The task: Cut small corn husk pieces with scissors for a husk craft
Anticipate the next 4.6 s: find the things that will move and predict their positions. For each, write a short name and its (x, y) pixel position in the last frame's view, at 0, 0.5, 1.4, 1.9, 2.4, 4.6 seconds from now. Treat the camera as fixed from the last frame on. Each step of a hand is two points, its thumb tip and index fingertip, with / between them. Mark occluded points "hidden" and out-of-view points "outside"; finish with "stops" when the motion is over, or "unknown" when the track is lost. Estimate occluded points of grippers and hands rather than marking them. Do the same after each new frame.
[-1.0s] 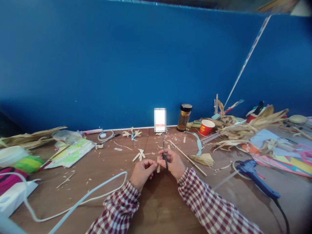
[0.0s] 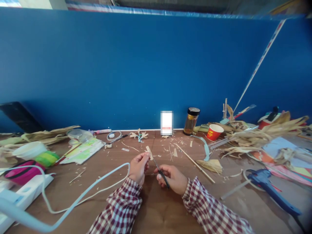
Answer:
dark-handled scissors: (160, 173) (161, 172) (161, 172) (161, 172) (161, 171) (172, 157)
short pale corn husk strip: (149, 153) (150, 153) (150, 153) (150, 153) (150, 154) (162, 164)
left hand: (151, 153)/(150, 156) (152, 153)/(151, 156) (152, 153)/(151, 156) (151, 153)/(151, 155) (151, 153)/(151, 155) (163, 163)/(161, 167)
right hand: (156, 177)/(155, 174) (156, 176)/(155, 174) (156, 175)/(155, 173) (156, 175)/(155, 173) (156, 175)/(156, 173) (172, 154)/(172, 146)

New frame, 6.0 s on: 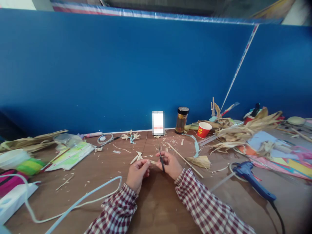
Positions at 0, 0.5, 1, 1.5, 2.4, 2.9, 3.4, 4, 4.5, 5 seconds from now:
short pale corn husk strip: (153, 162) (150, 161) (148, 161) (148, 161) (146, 161) (147, 160) (148, 161) (132, 155) (142, 162) (142, 162)
left hand: (151, 161)/(150, 163) (151, 160)/(150, 162) (150, 160)/(150, 162) (150, 160)/(150, 162) (152, 160)/(151, 163) (149, 159)/(149, 160) (152, 161)/(151, 161) (137, 154)/(137, 152) (134, 158)/(136, 157) (130, 161)/(131, 162)

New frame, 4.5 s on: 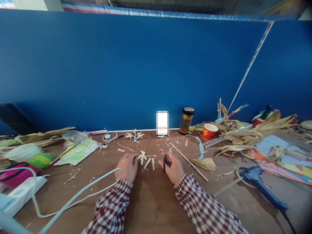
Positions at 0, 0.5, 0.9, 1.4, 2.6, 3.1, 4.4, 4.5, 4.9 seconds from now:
small folded corn husk piece: (143, 157) (143, 157) (143, 157) (142, 156) (157, 166) (158, 164) (154, 163) (153, 163) (151, 160)
left hand: (138, 157)/(140, 156) (134, 160)/(135, 161) (140, 159)/(142, 159) (140, 159)/(141, 161) (160, 166)/(159, 170) (160, 166)/(159, 166) (158, 164)/(154, 167) (157, 164)/(153, 167) (155, 161)/(153, 160)

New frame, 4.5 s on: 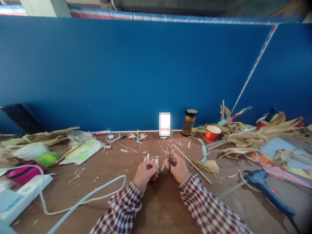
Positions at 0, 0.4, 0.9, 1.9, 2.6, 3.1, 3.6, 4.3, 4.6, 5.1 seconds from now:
dark-handled scissors: (170, 159) (168, 159) (166, 163) (159, 174) stops
small folded corn husk piece: (157, 164) (156, 161) (152, 157) (148, 155) stops
left hand: (160, 165)/(156, 168) (159, 162)/(156, 161) (155, 159)/(152, 160) (151, 157)/(148, 155) stops

